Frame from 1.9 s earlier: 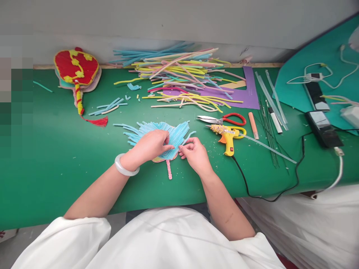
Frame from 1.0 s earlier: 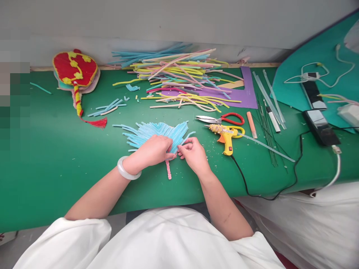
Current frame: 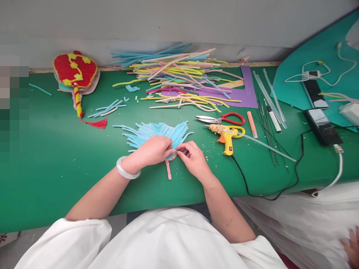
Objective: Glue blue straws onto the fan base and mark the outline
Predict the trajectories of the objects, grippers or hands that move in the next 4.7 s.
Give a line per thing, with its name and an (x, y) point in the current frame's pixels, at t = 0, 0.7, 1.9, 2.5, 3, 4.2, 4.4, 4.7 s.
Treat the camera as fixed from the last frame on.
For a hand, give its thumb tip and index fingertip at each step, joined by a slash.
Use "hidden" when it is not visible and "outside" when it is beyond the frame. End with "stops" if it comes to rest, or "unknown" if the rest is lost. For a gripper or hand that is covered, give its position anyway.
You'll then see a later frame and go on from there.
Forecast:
yellow hot glue gun: (226, 134) (226, 134) (227, 134) (225, 137) (239, 149) stops
red and yellow scissors: (219, 120) (219, 120) (219, 120) (219, 120) (219, 120) (238, 112) (228, 149) (202, 176)
right hand: (178, 152)/(176, 151) (178, 152)/(176, 151) (245, 138)/(241, 133) (240, 139)/(234, 133) (254, 150)/(248, 144) (240, 131)/(242, 113) (221, 159)/(222, 156) (197, 180)/(204, 190)

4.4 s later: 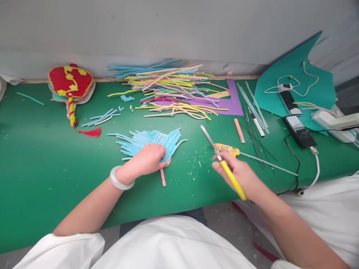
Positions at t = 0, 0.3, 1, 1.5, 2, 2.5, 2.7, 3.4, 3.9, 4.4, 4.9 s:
red and yellow scissors: (218, 155) (194, 182) (184, 179) (190, 182) (187, 183) stops
left hand: (168, 161)/(162, 161) (168, 161)/(161, 161) (167, 162)/(161, 161) (179, 144)/(174, 146) (175, 145)/(175, 148) stops
right hand: (212, 164)/(213, 161) (190, 185)/(197, 195) (180, 183)/(192, 193) (185, 188)/(192, 193) (183, 189)/(189, 191) (181, 189)/(187, 191) (181, 188)/(187, 190) (180, 188)/(186, 190) (180, 188)/(186, 189) (180, 188)/(186, 190) (182, 188)/(189, 188)

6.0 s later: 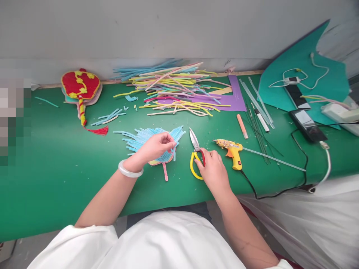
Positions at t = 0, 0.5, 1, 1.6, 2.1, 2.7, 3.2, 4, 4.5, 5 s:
yellow hot glue gun: (233, 149) (233, 149) (233, 149) (233, 149) (233, 149) (233, 149) (233, 150) (208, 171) (198, 175) (192, 171)
light blue pipe cleaner: (173, 149) (184, 158) (189, 155) (187, 158) (171, 135) (186, 161) (162, 135) (163, 134) (182, 142) (177, 141)
left hand: (178, 144)/(173, 146) (186, 162)/(183, 163) (184, 164)/(180, 167) (183, 165)/(178, 169) (169, 146)/(166, 150) (183, 167)/(180, 170) (167, 143)/(163, 145) (166, 142)/(164, 138) (180, 147)/(177, 149) (178, 144)/(173, 146)
right hand: (199, 159)/(200, 150) (188, 155)/(186, 154) (191, 150)/(190, 152) (191, 150)/(192, 152) (199, 159)/(198, 159) (192, 160)/(191, 158) (230, 159)/(236, 156) (201, 179)/(198, 179) (189, 180)/(188, 182) (183, 174)/(185, 179)

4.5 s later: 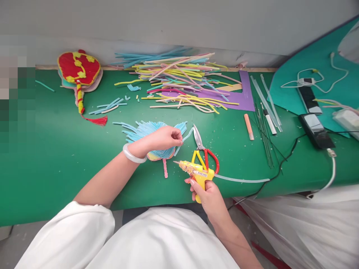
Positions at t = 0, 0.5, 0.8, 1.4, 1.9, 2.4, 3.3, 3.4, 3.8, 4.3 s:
yellow hot glue gun: (199, 174) (193, 169) (193, 169) (193, 169) (193, 167) (195, 165) (206, 165) (207, 166) (212, 168) (212, 169)
left hand: (183, 143)/(179, 145) (181, 141)/(176, 142) (180, 141)/(176, 142) (180, 141)/(176, 143) (181, 141)/(176, 143) (180, 141)/(176, 143) (180, 144)/(176, 145) (179, 147)/(176, 148) (176, 148)/(174, 150) (175, 147)/(173, 150)
right hand: (190, 178)/(188, 180) (183, 172)/(185, 177) (184, 173)/(185, 177) (183, 170)/(185, 178) (184, 168)/(187, 177) (185, 166)/(188, 175) (195, 165)/(194, 175) (198, 166)/(196, 175) (204, 168)/(200, 177) (203, 169)/(199, 178)

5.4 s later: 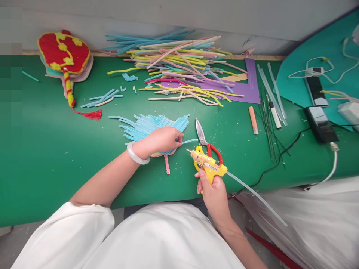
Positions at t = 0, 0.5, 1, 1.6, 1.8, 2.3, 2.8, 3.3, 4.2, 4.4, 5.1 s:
yellow hot glue gun: (210, 166) (212, 166) (211, 166) (252, 145) (245, 138) (239, 137) stops
left hand: (177, 144)/(177, 147) (177, 144)/(177, 145) (177, 143)/(177, 144) (177, 143)/(177, 144) (176, 143)/(177, 144) (177, 143)/(177, 144) (176, 143)/(177, 144) (176, 143)/(177, 144) (178, 142)/(178, 143) (181, 137)/(178, 140) (183, 136)/(180, 141)
right hand: (200, 167)/(196, 178) (201, 167)/(197, 177) (201, 166)/(196, 176) (237, 146)/(236, 155) (238, 137)/(237, 150) (233, 147)/(233, 143) (182, 164)/(172, 154) (183, 163)/(173, 152) (184, 163)/(171, 152) (188, 163)/(178, 150) (182, 163)/(170, 151)

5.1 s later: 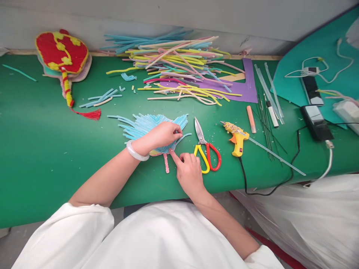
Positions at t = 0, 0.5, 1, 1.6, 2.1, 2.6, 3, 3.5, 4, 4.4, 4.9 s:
red and yellow scissors: (202, 141) (202, 141) (203, 142) (204, 141) (208, 169) (193, 172) (190, 168) stops
right hand: (181, 162)/(169, 150) (193, 160)/(190, 151) (201, 160)/(201, 153) (207, 158)/(211, 146) (205, 179)/(205, 173) (189, 178)/(194, 181) (186, 174)/(192, 179) stops

